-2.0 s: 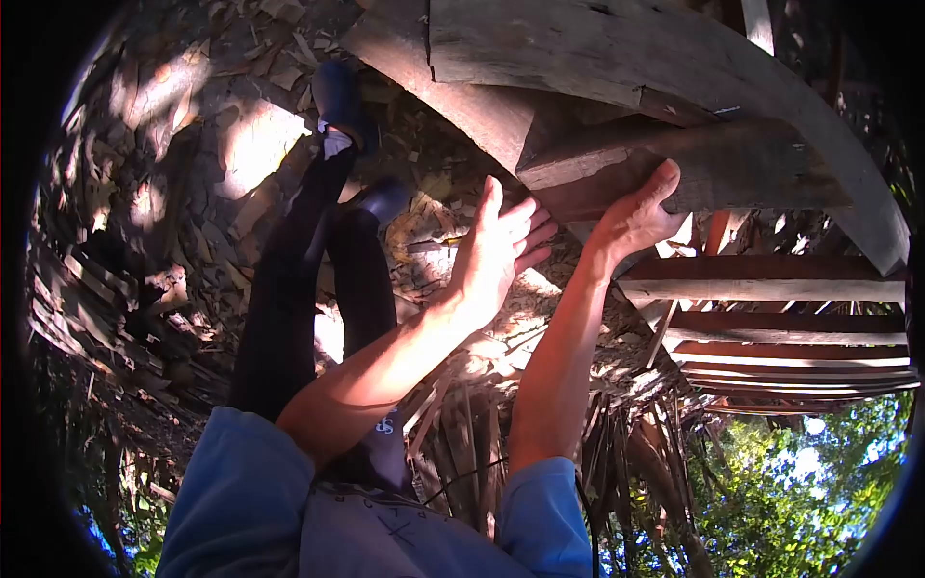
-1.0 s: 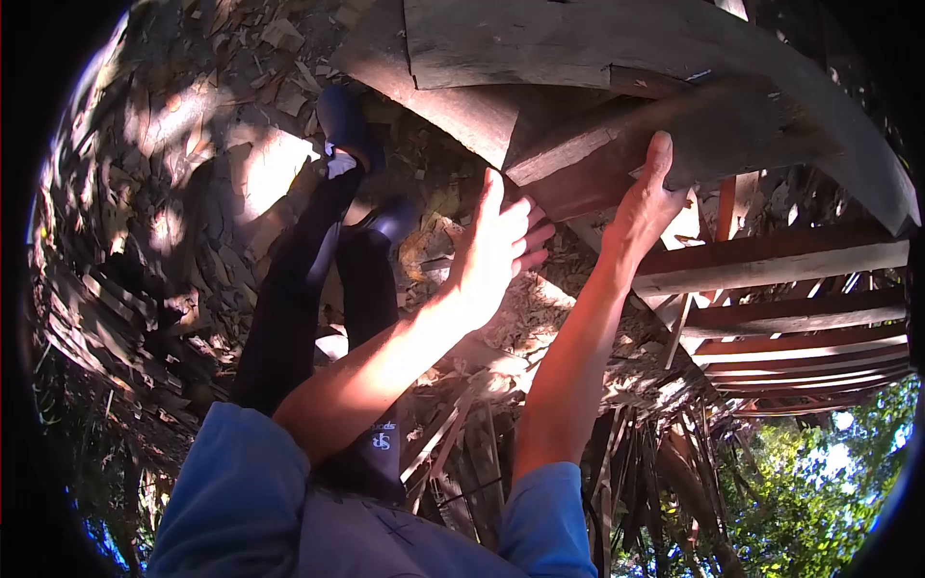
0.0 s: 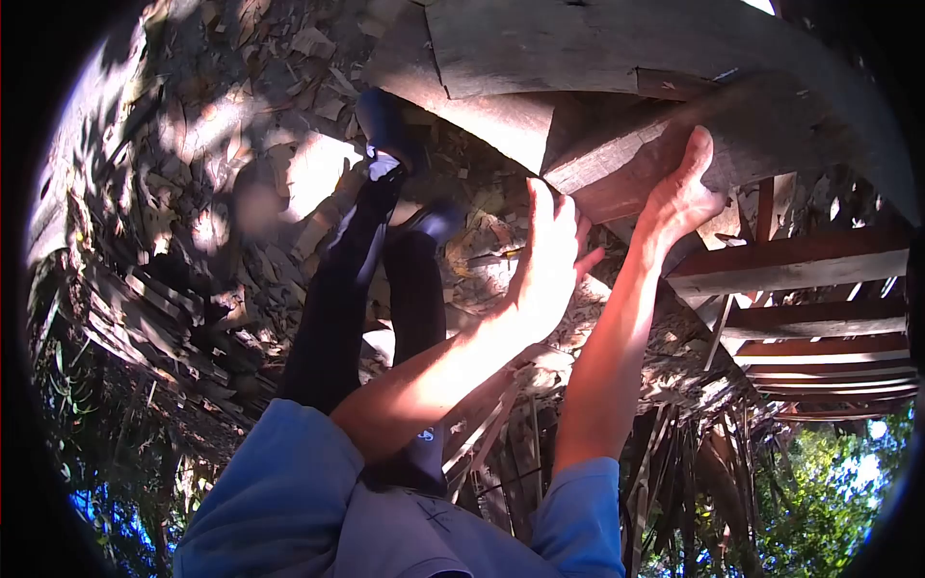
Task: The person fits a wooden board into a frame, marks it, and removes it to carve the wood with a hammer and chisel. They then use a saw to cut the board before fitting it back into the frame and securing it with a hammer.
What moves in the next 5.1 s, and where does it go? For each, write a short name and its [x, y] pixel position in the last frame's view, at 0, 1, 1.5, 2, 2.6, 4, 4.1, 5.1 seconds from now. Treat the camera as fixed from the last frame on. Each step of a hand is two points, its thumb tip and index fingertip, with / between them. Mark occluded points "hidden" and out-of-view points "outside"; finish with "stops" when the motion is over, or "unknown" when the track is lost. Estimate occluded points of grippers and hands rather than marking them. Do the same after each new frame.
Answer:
short notched wooden board: [687, 147] [704, 128] [698, 98] [701, 78] [710, 89] [665, 83] [666, 79] [670, 77]
left hand: [527, 187]/[571, 196] [616, 177]/[591, 127] [684, 165]/[647, 111] [687, 159]/[634, 105] [682, 175]/[638, 107] [696, 196]/[706, 177] [699, 196]/[703, 175] [704, 193]/[710, 186]
right hand: [701, 130]/[695, 139] [691, 134]/[717, 148] [688, 152]/[740, 160] [717, 150]/[728, 154] [725, 156]/[727, 173] [566, 238]/[546, 192] [560, 220]/[550, 184] [568, 224]/[551, 189]

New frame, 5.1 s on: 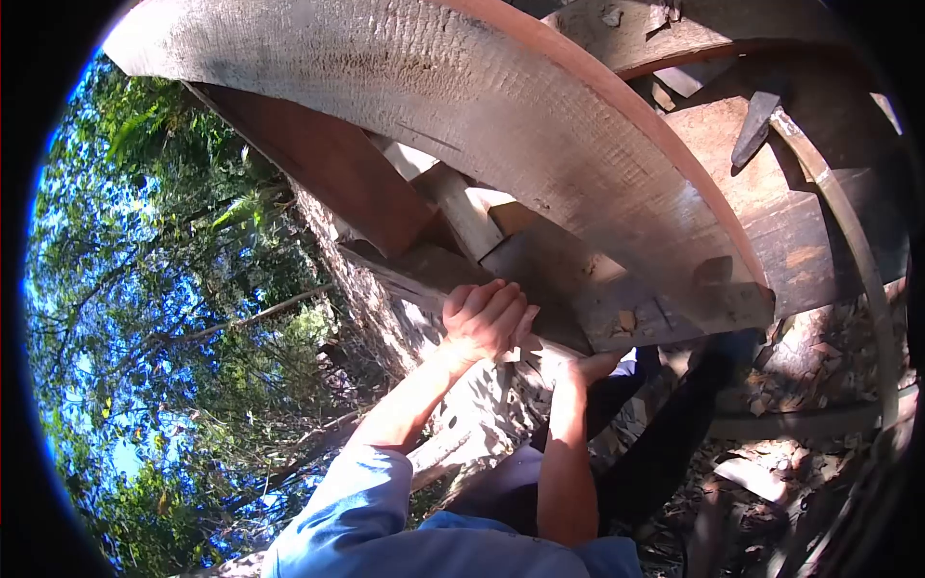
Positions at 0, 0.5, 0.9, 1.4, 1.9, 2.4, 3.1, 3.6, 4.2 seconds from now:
left hand: [530, 303]/[522, 298] [528, 311]/[514, 308] [517, 323]/[518, 308] [467, 458]/[468, 442] [478, 408]/[486, 401] [498, 395]/[475, 365] [556, 353]/[481, 345] [544, 356]/[476, 354] [531, 354]/[465, 365]
right hand: [625, 351]/[612, 332] [622, 389]/[615, 360] [504, 349]/[527, 298] [455, 357]/[488, 308] [209, 480]/[197, 456] outside unknown

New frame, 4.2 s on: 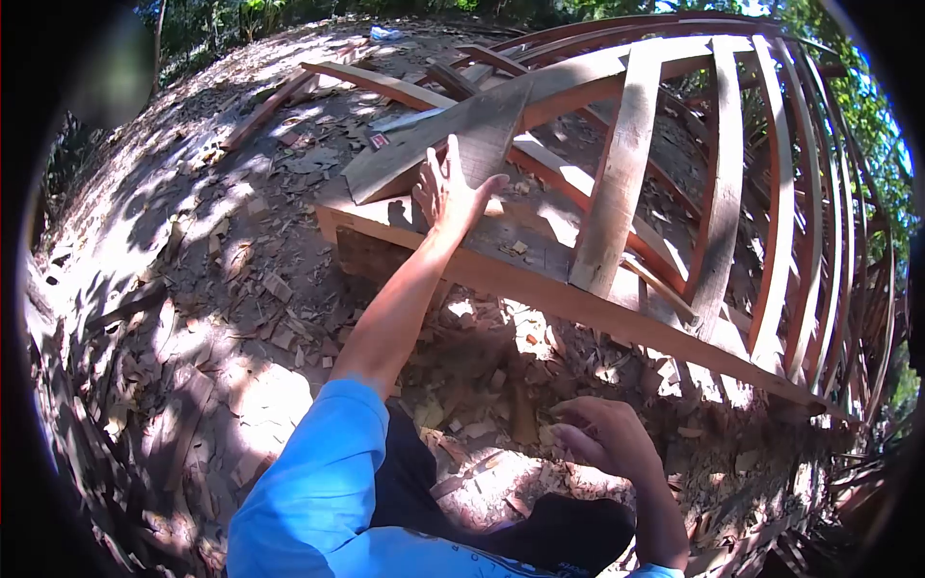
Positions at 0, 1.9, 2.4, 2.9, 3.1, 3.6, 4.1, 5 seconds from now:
short notched wooden board: [477, 144] [477, 144] [477, 144] [477, 144] [477, 144] [477, 144] [482, 155] [593, 405]

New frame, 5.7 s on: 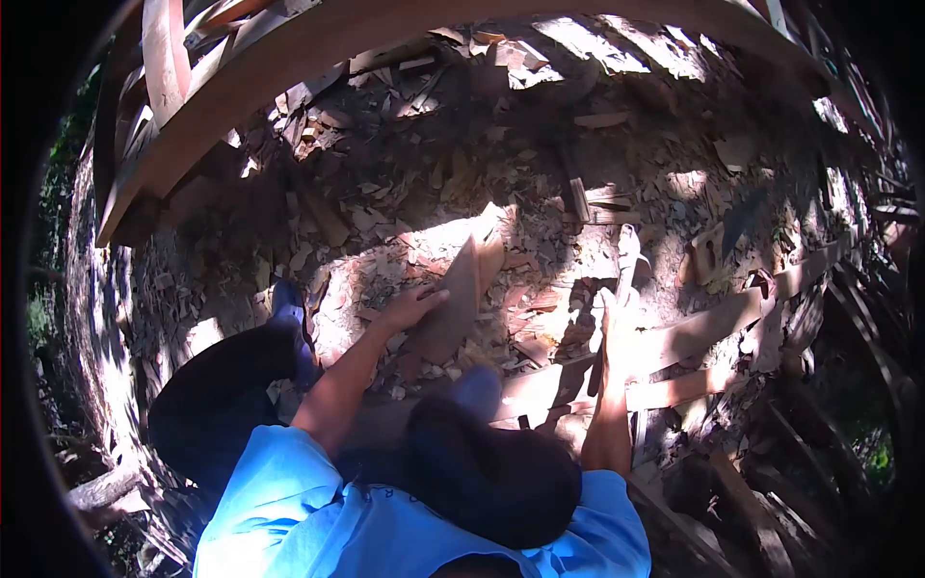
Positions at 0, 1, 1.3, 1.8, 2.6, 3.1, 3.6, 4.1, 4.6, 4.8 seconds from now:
short notched wooden board: [455, 296] [428, 290] [436, 299] [437, 299] [435, 301] [435, 300] [432, 302] stops
wooden-handled adze: [624, 282] [555, 277] [557, 287] [551, 286] [589, 262] [585, 259] [529, 275] [509, 281] [511, 283] [596, 228]
left hand: [448, 299]/[435, 285] [442, 306]/[417, 275] [452, 325]/[421, 290] [451, 323]/[421, 292] [449, 321]/[416, 293] [448, 317]/[415, 294] [444, 320]/[410, 302] [445, 321]/[410, 307] [438, 313]/[403, 297] [439, 321]/[404, 301]
right hand: [610, 295]/[615, 296] [544, 249]/[539, 262] [543, 266]/[536, 279] [550, 265]/[543, 279] [568, 251]/[557, 264] [562, 248]/[551, 265] [523, 256]/[517, 269] [511, 257]/[507, 264] [503, 263]/[499, 274] [573, 207]/[562, 226]

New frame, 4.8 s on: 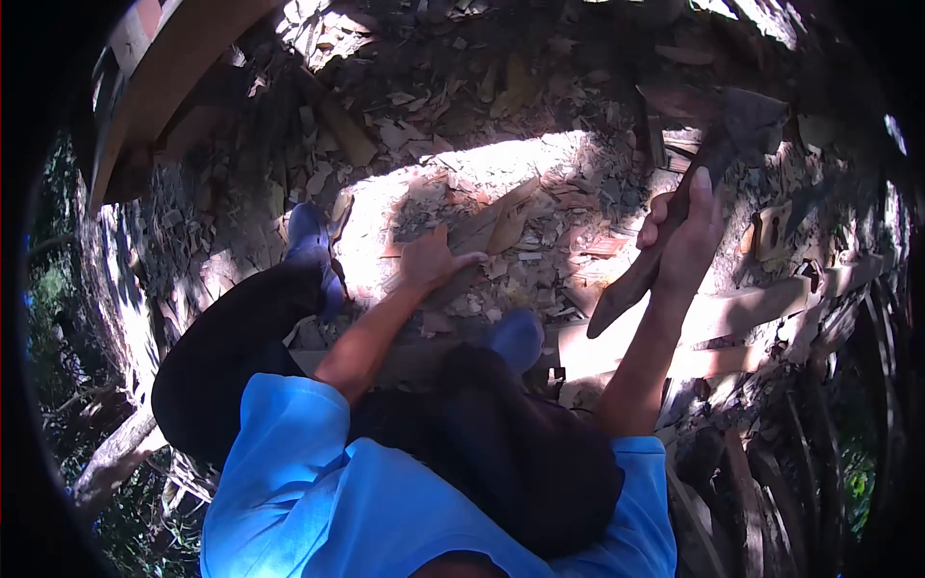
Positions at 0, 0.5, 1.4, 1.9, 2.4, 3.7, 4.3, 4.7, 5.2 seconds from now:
short notched wooden board: [468, 236] [464, 239] [460, 247] [463, 248] [461, 245] [460, 255] [461, 252] [465, 224] [518, 82]
wooden-handled adze: [694, 195] [629, 203] [584, 215] [548, 235] [535, 275] [532, 262] [533, 290] [664, 256] [702, 381]
left hand: [483, 261]/[441, 232] [481, 265]/[438, 238] [477, 265]/[436, 237] [473, 257]/[435, 236] [468, 250]/[432, 229] [465, 250]/[431, 238] [458, 255]/[425, 247] [433, 201]/[440, 213] [398, 46]/[450, 95]
right hand: [684, 173]/[664, 191] [636, 180]/[620, 194] [576, 204]/[570, 201] [557, 208]/[551, 219] [528, 240]/[524, 247] [539, 243]/[534, 250] [527, 282]/[528, 274] [660, 259]/[683, 250] [627, 79]/[656, 65]

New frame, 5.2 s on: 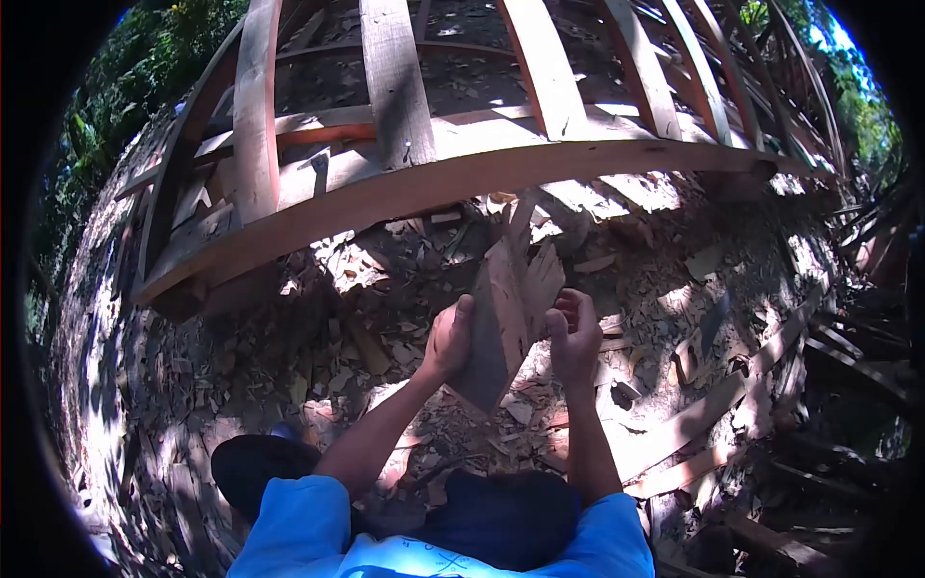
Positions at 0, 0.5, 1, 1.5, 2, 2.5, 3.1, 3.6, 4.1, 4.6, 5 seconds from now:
short notched wooden board: [503, 311] [328, 182] [108, 140] [101, 179] [141, 157] [182, 162] [176, 183] [178, 147] [180, 147] [174, 186] [178, 191]
left hand: [460, 294]/[469, 320] [279, 184]/[313, 221] [92, 150]/[106, 177] [87, 183]/[95, 219] [126, 161]/[142, 211] [147, 158]/[176, 177] [123, 172]/[150, 178] [162, 172]/[149, 157] [168, 170]/[154, 154] [123, 252]/[143, 268] [135, 270]/[173, 279]
right hand: [543, 301]/[555, 291] [354, 190]/[351, 152] [102, 127]/[106, 118] [97, 182]/[102, 175] [146, 132]/[150, 126] [174, 168]/[196, 204] [149, 198]/[178, 191] [153, 152]/[192, 152] [156, 157]/[193, 156] [155, 197]/[185, 193] [156, 198]/[194, 200]

